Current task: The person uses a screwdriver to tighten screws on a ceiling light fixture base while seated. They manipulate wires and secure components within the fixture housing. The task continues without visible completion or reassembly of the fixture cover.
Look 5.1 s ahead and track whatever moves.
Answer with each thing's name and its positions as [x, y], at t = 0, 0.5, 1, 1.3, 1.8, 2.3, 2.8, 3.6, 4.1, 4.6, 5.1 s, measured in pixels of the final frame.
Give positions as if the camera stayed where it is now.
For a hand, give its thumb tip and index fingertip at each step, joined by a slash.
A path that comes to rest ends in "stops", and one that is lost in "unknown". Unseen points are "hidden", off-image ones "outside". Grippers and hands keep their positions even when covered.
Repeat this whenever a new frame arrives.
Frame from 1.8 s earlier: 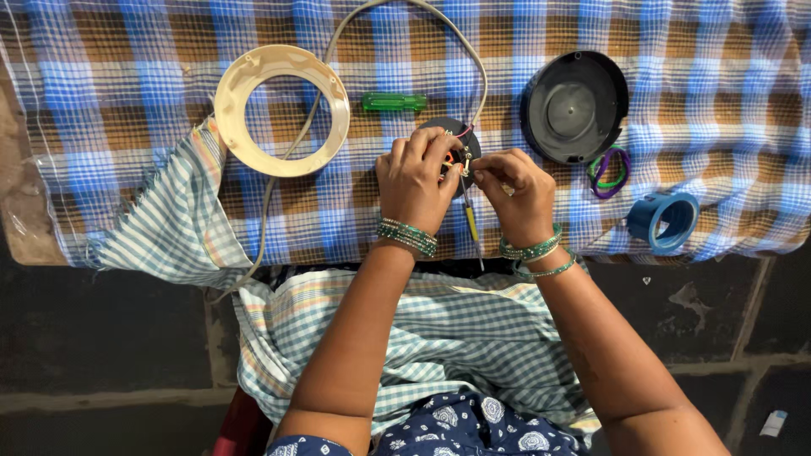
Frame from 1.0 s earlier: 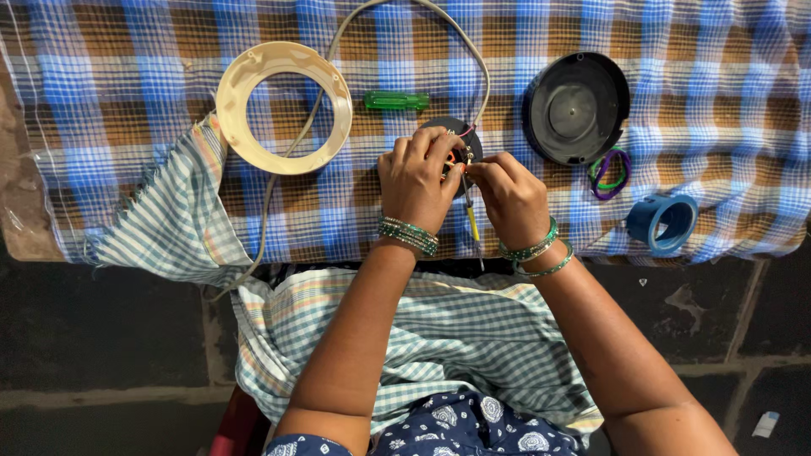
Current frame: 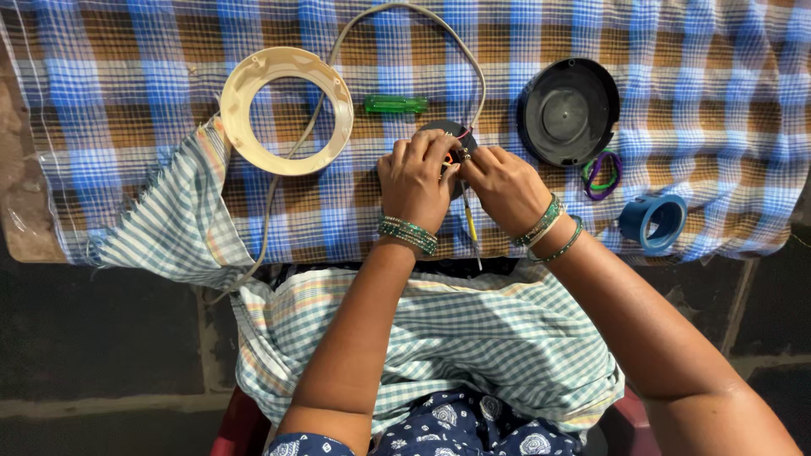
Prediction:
yellow-sleeved screwdriver shaft: [470, 224] [470, 224] [470, 224] [470, 224] [470, 224] [470, 224] [470, 224] [470, 224] [470, 224] [473, 214] [491, 205]
left hand: [457, 169]/[455, 144] [453, 168]/[455, 145] [454, 169]/[453, 145] [454, 170]/[455, 146] [455, 168]/[453, 146] [455, 167]/[454, 143] [451, 166]/[453, 142] [450, 166]/[452, 142] [450, 167]/[453, 140] [451, 165]/[452, 140] [471, 173]/[466, 176]
right hand: [472, 178]/[466, 171] [470, 177]/[472, 170] [474, 168]/[484, 164] [464, 175]/[471, 171] [461, 175]/[478, 168] [465, 173]/[469, 168] [474, 180]/[477, 174] [470, 176]/[474, 165] [463, 173]/[477, 169] [462, 212]/[475, 207] [482, 208]/[486, 195]

